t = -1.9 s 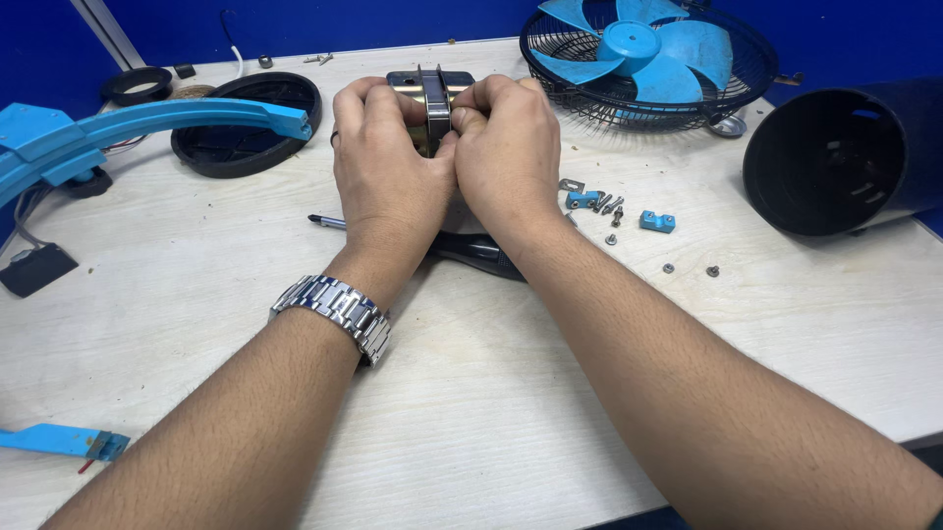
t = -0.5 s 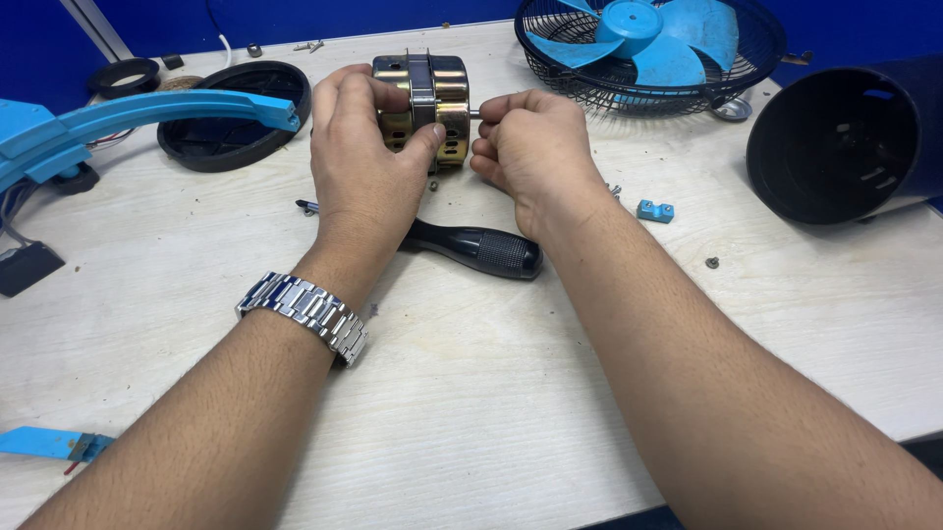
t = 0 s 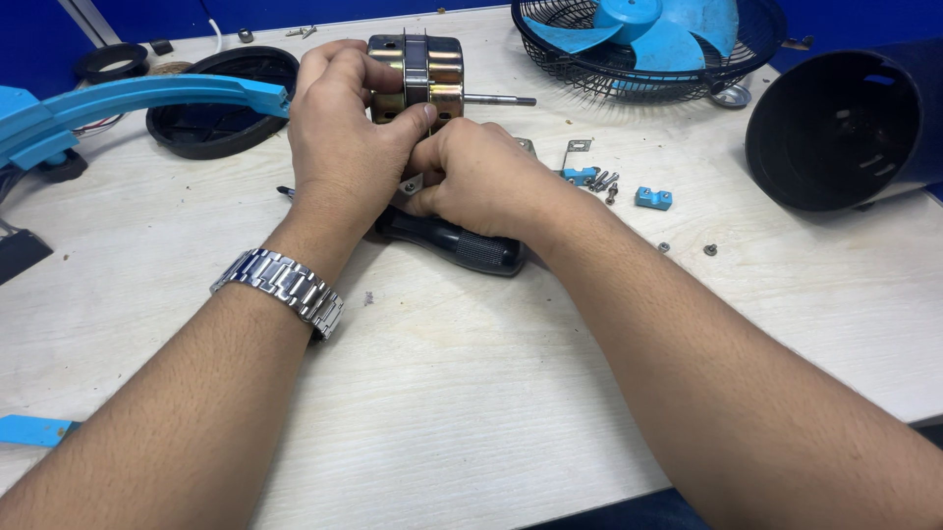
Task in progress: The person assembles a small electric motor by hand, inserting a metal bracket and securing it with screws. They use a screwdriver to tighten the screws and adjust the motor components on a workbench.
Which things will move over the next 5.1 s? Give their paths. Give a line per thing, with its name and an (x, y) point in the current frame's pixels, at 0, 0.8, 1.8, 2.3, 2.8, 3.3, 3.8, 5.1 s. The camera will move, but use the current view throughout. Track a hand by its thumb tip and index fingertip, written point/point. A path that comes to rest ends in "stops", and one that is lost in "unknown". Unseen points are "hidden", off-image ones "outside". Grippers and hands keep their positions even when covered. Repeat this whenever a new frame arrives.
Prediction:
left hand: (426, 108)/(396, 89) (427, 111)/(394, 92) (425, 105)/(394, 87) (390, 86)/(389, 82) (390, 83)/(385, 81) (407, 83)/(398, 77) (407, 90)/(398, 71) (413, 83)/(400, 86)
right hand: (413, 215)/(416, 193) (426, 199)/(430, 198) (427, 159)/(419, 156) (403, 177)/(397, 168) (404, 174)/(402, 166) (431, 159)/(460, 87) (417, 155)/(449, 84) (474, 150)/(463, 135)

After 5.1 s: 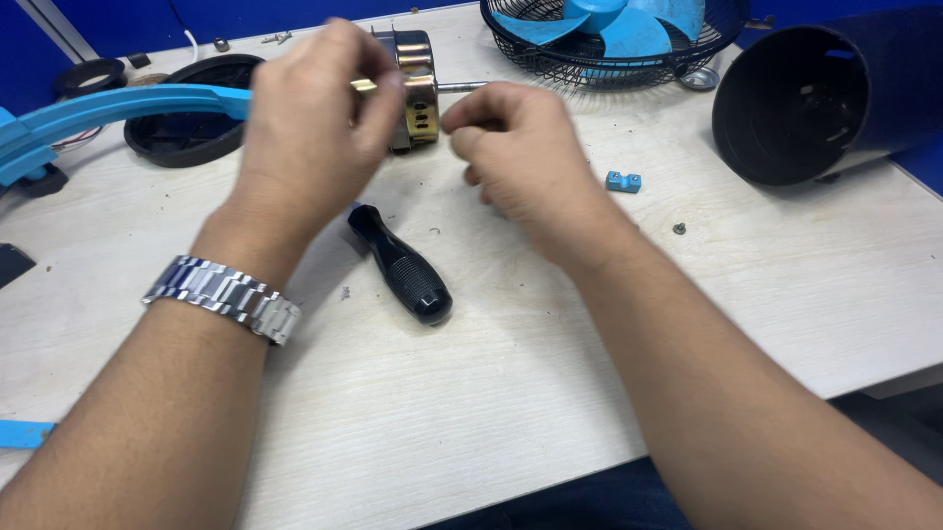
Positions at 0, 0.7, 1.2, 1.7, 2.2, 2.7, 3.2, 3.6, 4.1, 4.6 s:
U-shaped metal bracket: (531, 160) (531, 160) (537, 164) (546, 150) (554, 138) (562, 127) stops
small blue block with metal fitting: (557, 167) (557, 167) (540, 186) (536, 178) stops
long silver bolt: hidden hidden hidden (522, 160) (342, 95) hidden hidden hidden hidden hidden
left hand: (392, 76)/(379, 79) (512, 205)/(505, 198) (515, 195)/(511, 181) (528, 157)/(518, 133) (394, 76)/(393, 72) (347, 77)/(340, 77) (371, 72)/(368, 81) (401, 95)/(376, 77) (394, 88)/(375, 84) (406, 91)/(380, 88)
right hand: (454, 141)/(445, 126) (574, 189)/(581, 172) (565, 200)/(568, 196) (525, 168)/(539, 153) (490, 125)/(492, 107) (442, 125)/(451, 88) (442, 125)/(447, 90) (435, 136)/(436, 97) (497, 106)/(484, 96) (516, 140)/(506, 129)

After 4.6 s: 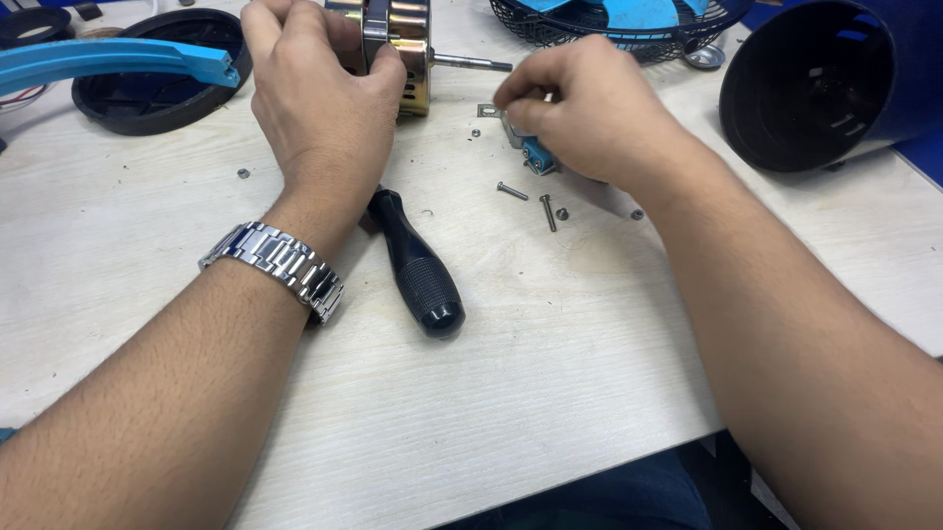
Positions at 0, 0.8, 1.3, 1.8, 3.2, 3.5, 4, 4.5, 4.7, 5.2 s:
brass-colored electric motor: (377, 52) (382, 46) (389, 4) (381, 3) outside outside outside stops
small metal nut: (476, 132) (439, 47) (416, 4) (406, 12) (415, 14) (415, 13) (412, 55) (410, 91) (410, 91) hidden
left hand: (384, 53)/(353, 49) (400, 54)/(367, 51) (416, 38)/(374, 28) (410, 38)/(371, 33) (414, 37)/(381, 32) (416, 39)/(383, 35) (394, 33)/(365, 28) (393, 27)/(365, 29) (390, 27)/(365, 28) (392, 19)/(354, 10)
right hand: (510, 113)/(498, 101) (454, 39)/(458, 49) (435, 5)/(446, 22) (420, 15)/(422, 19) (430, 26)/(426, 21) (429, 22)/(426, 17) (424, 66)/(443, 49) (436, 109)/(429, 95) (419, 112)/(421, 102) (423, 103)/(425, 96)

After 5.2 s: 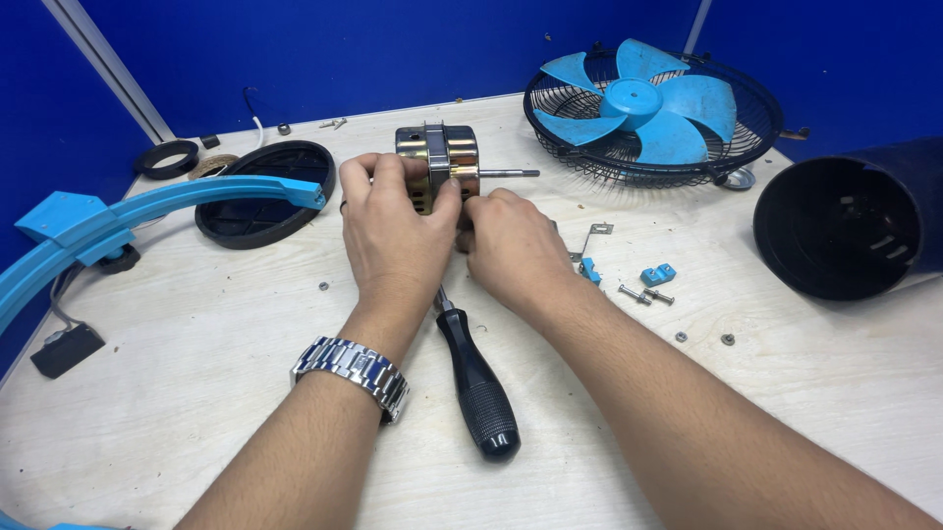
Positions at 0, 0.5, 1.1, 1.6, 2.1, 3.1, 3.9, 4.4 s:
brass-colored electric motor: (438, 168) (426, 168) (444, 167) (444, 168) (449, 167) (435, 200) (445, 218) (464, 220)
small metal nut: hidden hidden (462, 171) (462, 166) (465, 170) hidden (412, 200) hidden
left hand: (453, 180)/(422, 174) (434, 182)/(410, 178) (465, 183)/(435, 187) (464, 186)/(435, 186) (467, 188)/(437, 183) (417, 197)/(412, 218) (427, 210)/(418, 218) (433, 203)/(425, 210)
right hand: (475, 239)/(476, 232) (477, 203)/(481, 208) (473, 166)/(469, 171) (472, 168)/(472, 162) (475, 170)/(479, 179) (421, 193)/(408, 188) (432, 191)/(427, 192) (439, 188)/(429, 177)

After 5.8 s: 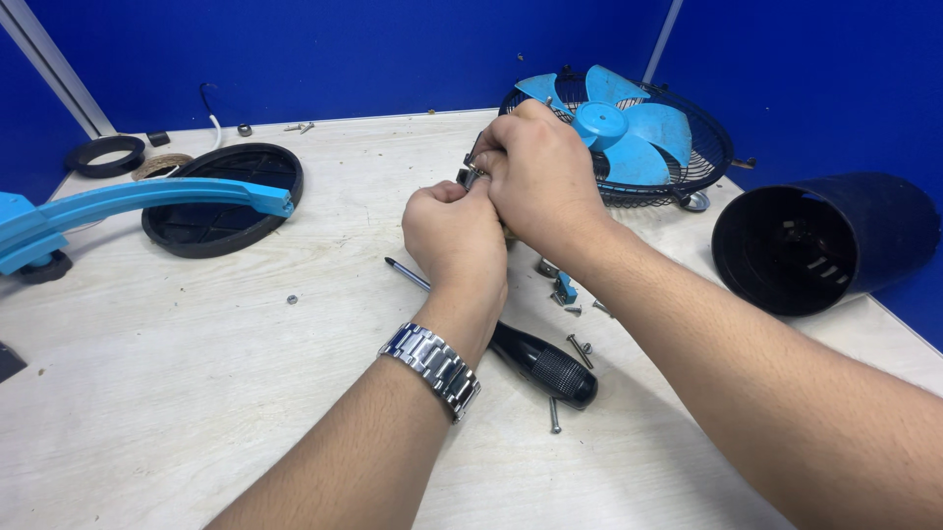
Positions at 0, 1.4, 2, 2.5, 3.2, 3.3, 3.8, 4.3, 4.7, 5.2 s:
brass-colored electric motor: (491, 188) (461, 171) stops
left hand: (484, 180)/(472, 193) (478, 192)/(453, 190) stops
right hand: (486, 158)/(490, 160) (493, 179)/(494, 175) (501, 192)/(485, 184) (500, 187)/(484, 177) (502, 189)/(481, 183) (499, 188)/(480, 178) (507, 188)/(492, 175) (500, 193)/(494, 178) (492, 185)/(489, 179) (514, 172)/(510, 168)

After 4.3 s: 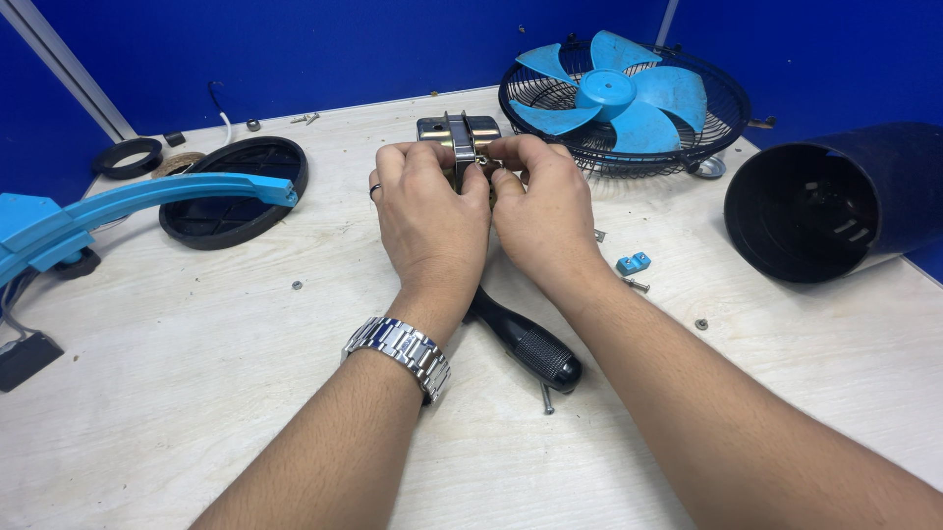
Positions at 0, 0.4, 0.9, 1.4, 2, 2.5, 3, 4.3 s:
left hand: (477, 172)/(452, 172) (474, 170)/(452, 170) (473, 170)/(450, 169) (474, 170)/(451, 169) (478, 170)/(453, 171) (477, 172)/(449, 157) (477, 170)/(446, 151) (481, 172)/(445, 149)
right hand: (497, 171)/(492, 156) (490, 164)/(487, 157) (511, 149)/(508, 145) (487, 149)/(484, 141) (488, 153)/(487, 151) (493, 148)/(491, 146) (493, 151)/(496, 152) (483, 141)/(472, 138)

